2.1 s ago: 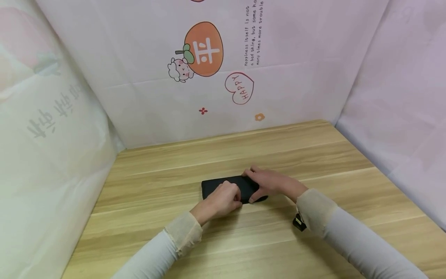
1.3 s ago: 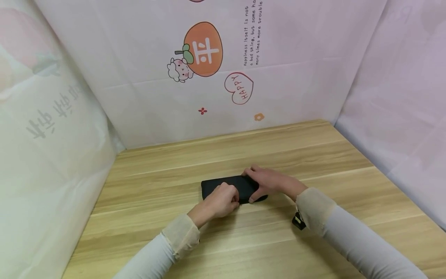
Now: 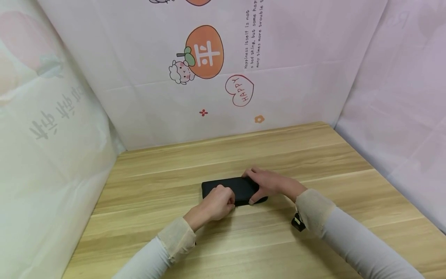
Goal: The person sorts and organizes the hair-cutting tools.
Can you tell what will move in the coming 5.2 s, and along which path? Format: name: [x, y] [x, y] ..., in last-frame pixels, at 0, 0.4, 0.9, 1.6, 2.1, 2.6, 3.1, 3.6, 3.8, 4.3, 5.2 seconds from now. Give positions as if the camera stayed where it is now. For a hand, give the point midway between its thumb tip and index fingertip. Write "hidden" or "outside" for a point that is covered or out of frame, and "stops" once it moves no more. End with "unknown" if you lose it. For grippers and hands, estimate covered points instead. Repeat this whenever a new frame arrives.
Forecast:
left hand: [239, 207] [236, 207] [235, 207] [234, 208] [232, 209] [232, 208] [231, 208] [230, 209] stops

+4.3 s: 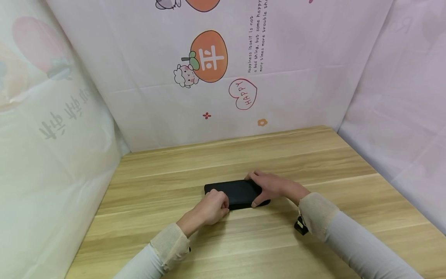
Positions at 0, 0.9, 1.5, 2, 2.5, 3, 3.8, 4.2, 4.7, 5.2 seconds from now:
left hand: [233, 211] [231, 211] [230, 211] [229, 211] [227, 211] [226, 211] [224, 212] stops

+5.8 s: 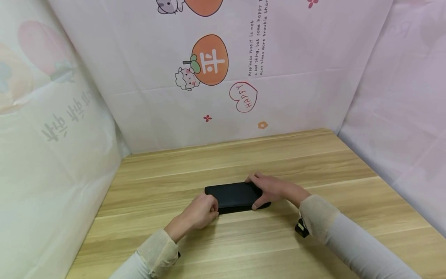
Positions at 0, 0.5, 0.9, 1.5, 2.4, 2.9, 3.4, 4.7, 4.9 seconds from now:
left hand: [221, 214] [219, 214] [218, 214] [217, 214] [215, 213] [215, 213] [214, 213] [207, 212] [208, 212]

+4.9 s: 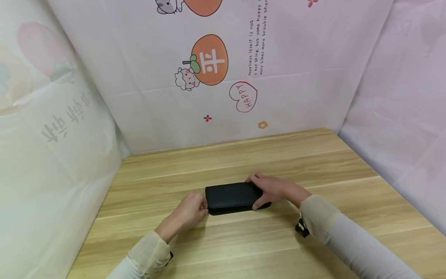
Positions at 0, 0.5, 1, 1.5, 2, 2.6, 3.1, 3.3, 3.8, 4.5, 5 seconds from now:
left hand: [208, 212] [207, 211] [207, 209] [207, 209] [207, 208] [205, 207] [205, 206] [205, 205] stops

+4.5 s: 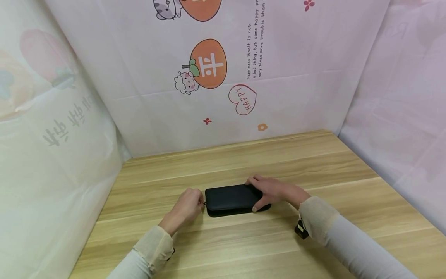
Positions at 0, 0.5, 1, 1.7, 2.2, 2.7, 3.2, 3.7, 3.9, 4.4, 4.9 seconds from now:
left hand: [204, 207] [203, 205] [205, 204] [205, 201] [205, 199] [206, 196] [207, 195] [206, 195] [207, 197] [208, 199] [209, 202]

